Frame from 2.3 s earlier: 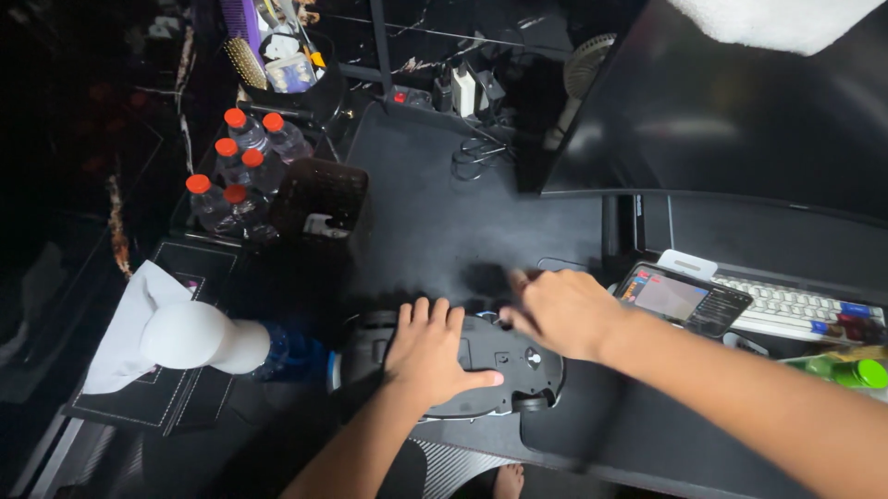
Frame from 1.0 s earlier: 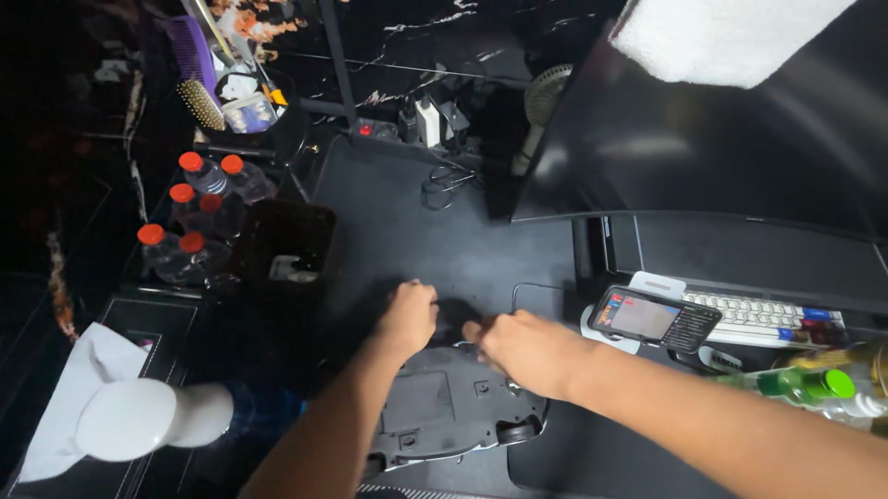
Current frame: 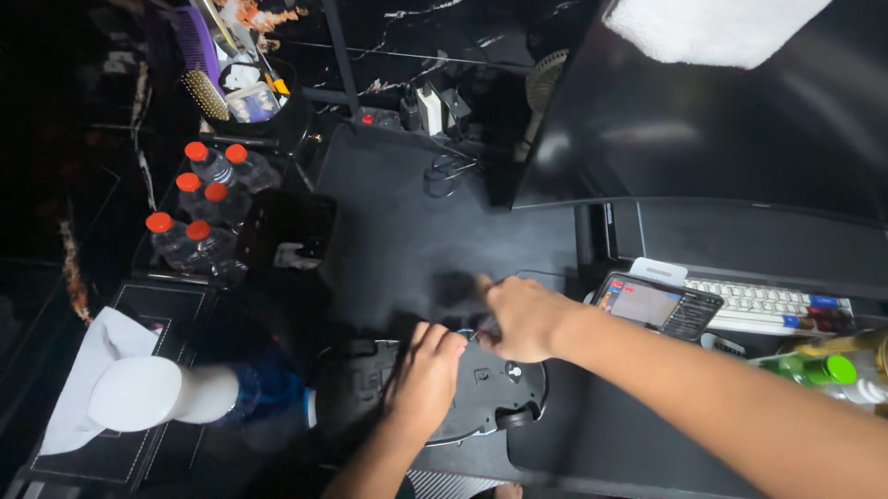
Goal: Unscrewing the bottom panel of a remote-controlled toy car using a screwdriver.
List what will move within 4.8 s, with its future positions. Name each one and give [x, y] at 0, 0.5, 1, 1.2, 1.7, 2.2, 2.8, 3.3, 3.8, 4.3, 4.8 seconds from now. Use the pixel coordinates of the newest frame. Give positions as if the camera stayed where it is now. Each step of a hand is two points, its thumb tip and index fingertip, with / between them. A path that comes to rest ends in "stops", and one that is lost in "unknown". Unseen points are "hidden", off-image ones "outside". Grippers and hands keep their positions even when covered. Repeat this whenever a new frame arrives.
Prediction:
screwdriver with purple and red handle: hidden [576, 335] outside hidden hidden hidden hidden hidden hidden hidden hidden
left hand: [461, 350]/[461, 346] [473, 340]/[476, 335] [458, 336]/[454, 326] [471, 333]/[466, 322] [457, 332]/[452, 321] [469, 345]/[476, 333] [472, 344]/[480, 334] [486, 346]/[494, 336] [496, 352]/[501, 342] [523, 388]/[522, 375] [491, 438]/[473, 366]
right hand: [486, 333]/[498, 318] [487, 319]/[499, 317] [484, 322]/[472, 311] [475, 327]/[486, 325] [491, 304]/[520, 294] [571, 323]/[573, 327] [577, 333]/[580, 325] [596, 332]/[589, 340] [604, 362]/[614, 343] [591, 382]/[582, 400] [571, 406]/[587, 386]

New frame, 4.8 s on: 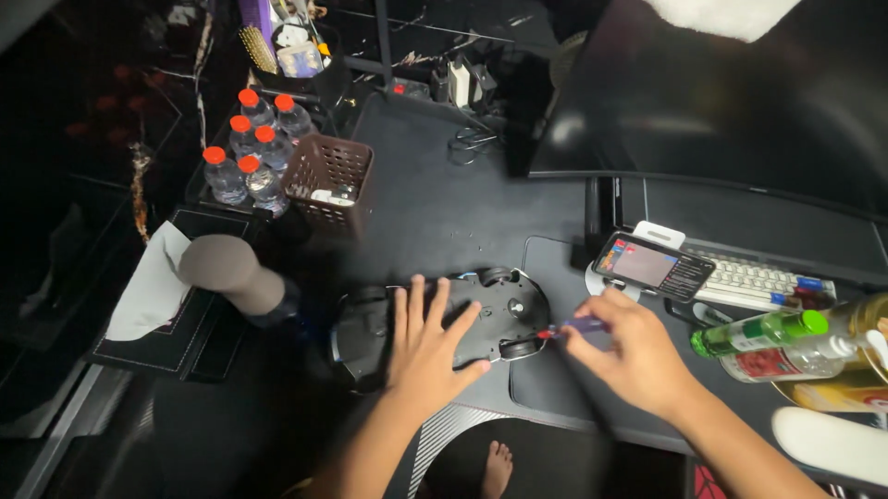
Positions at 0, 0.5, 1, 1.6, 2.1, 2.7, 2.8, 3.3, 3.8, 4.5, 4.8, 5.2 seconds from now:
right hand: [562, 336]/[577, 322] [537, 342]/[553, 326] [537, 346]/[551, 329] [525, 346]/[525, 322] [510, 340]/[517, 318] [507, 336]/[519, 315] [505, 343]/[501, 318] [508, 331]/[526, 332] [516, 342]/[529, 327] [515, 357]/[509, 344] [511, 334]/[532, 332] [512, 342]/[513, 330]

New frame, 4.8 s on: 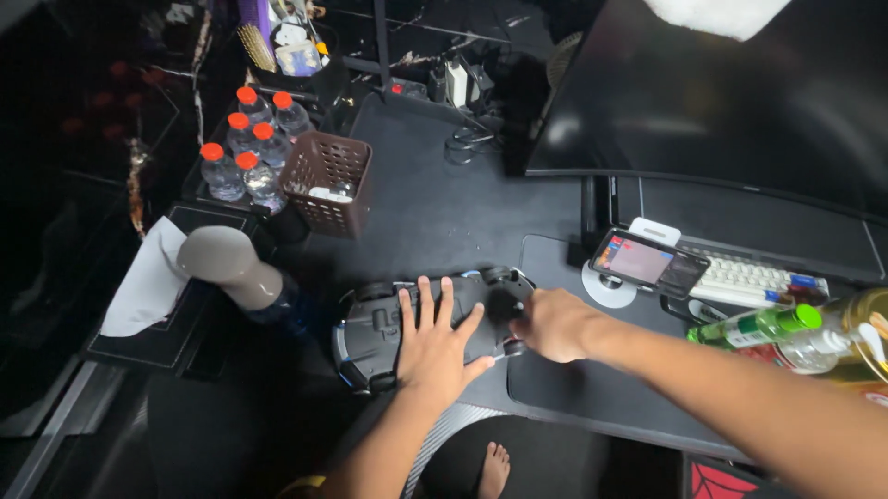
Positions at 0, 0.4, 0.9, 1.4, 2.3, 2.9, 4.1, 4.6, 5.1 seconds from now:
left hand: [489, 363]/[477, 302] [489, 361]/[474, 301] [489, 358]/[475, 299] [490, 358]/[476, 300] [493, 361]/[480, 299] [481, 317]/[455, 277] [475, 242]/[472, 244] [510, 240]/[507, 243] [516, 229]/[513, 229]
right hand: [511, 330]/[532, 328] [512, 338]/[513, 326] [526, 344]/[505, 327] [525, 355]/[512, 335] [525, 344]/[519, 331] [513, 313]/[531, 306] [562, 245]/[577, 255] [568, 240]/[579, 243] [579, 237]/[586, 237]

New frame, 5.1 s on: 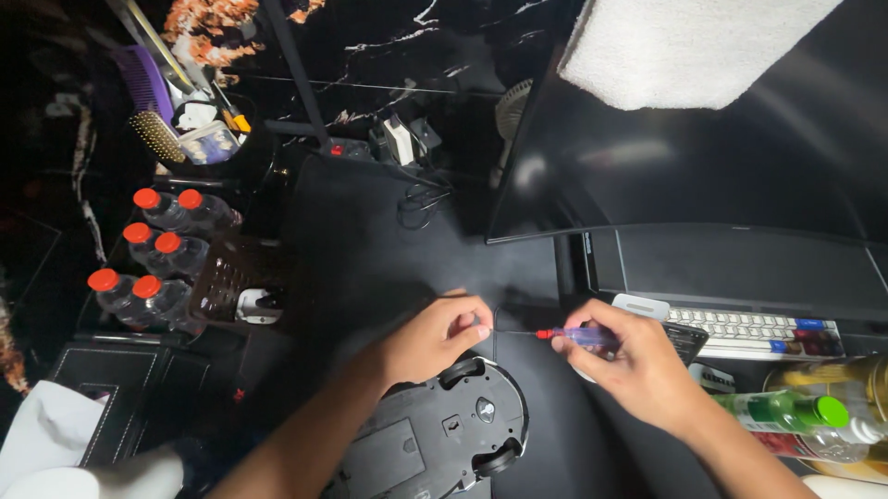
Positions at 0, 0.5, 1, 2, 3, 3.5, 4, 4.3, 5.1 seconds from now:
left hand: [486, 334]/[482, 333] [454, 358]/[450, 351] [398, 394]/[402, 385] outside/[333, 436] outside/[258, 484] stops
right hand: [558, 349]/[568, 343] [535, 359]/[538, 363] [474, 378]/[480, 390] [462, 437]/[465, 447] outside outside outside outside outside

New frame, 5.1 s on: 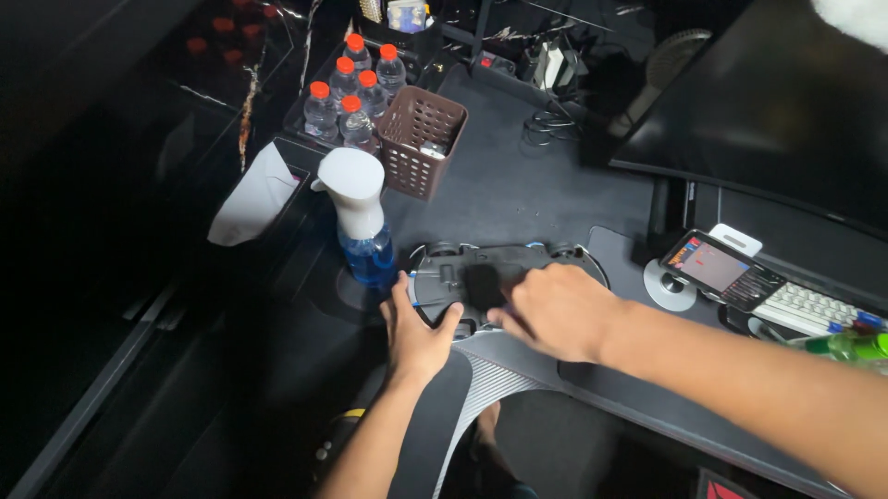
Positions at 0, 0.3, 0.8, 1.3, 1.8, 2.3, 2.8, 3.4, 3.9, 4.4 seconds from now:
right hand: [500, 323]/[525, 305] [502, 313]/[513, 290] [495, 309]/[522, 304] [505, 318]/[514, 299] [499, 308]/[518, 302] [499, 314]/[529, 317] [503, 317]/[514, 291] [512, 326]/[509, 306] [517, 324]/[504, 305] [525, 323]/[507, 304]

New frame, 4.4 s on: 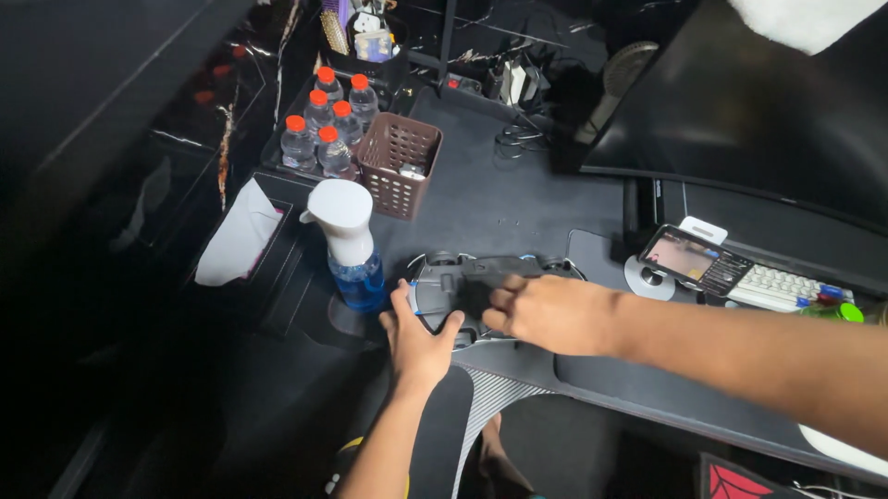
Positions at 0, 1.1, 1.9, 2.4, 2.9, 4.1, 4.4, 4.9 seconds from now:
left hand: [457, 316]/[399, 279] [459, 319]/[400, 281] [460, 316]/[401, 280] [461, 317]/[402, 281] [465, 302]/[418, 263] [542, 200]/[540, 198] [532, 202]/[535, 200] [515, 213]/[517, 209]
right hand: [517, 329]/[498, 313] [505, 331]/[504, 315] [502, 318]/[525, 321] [501, 338]/[503, 325] [541, 265]/[566, 267] [612, 205]/[611, 194] [616, 202]/[614, 191] [591, 210]/[591, 198]

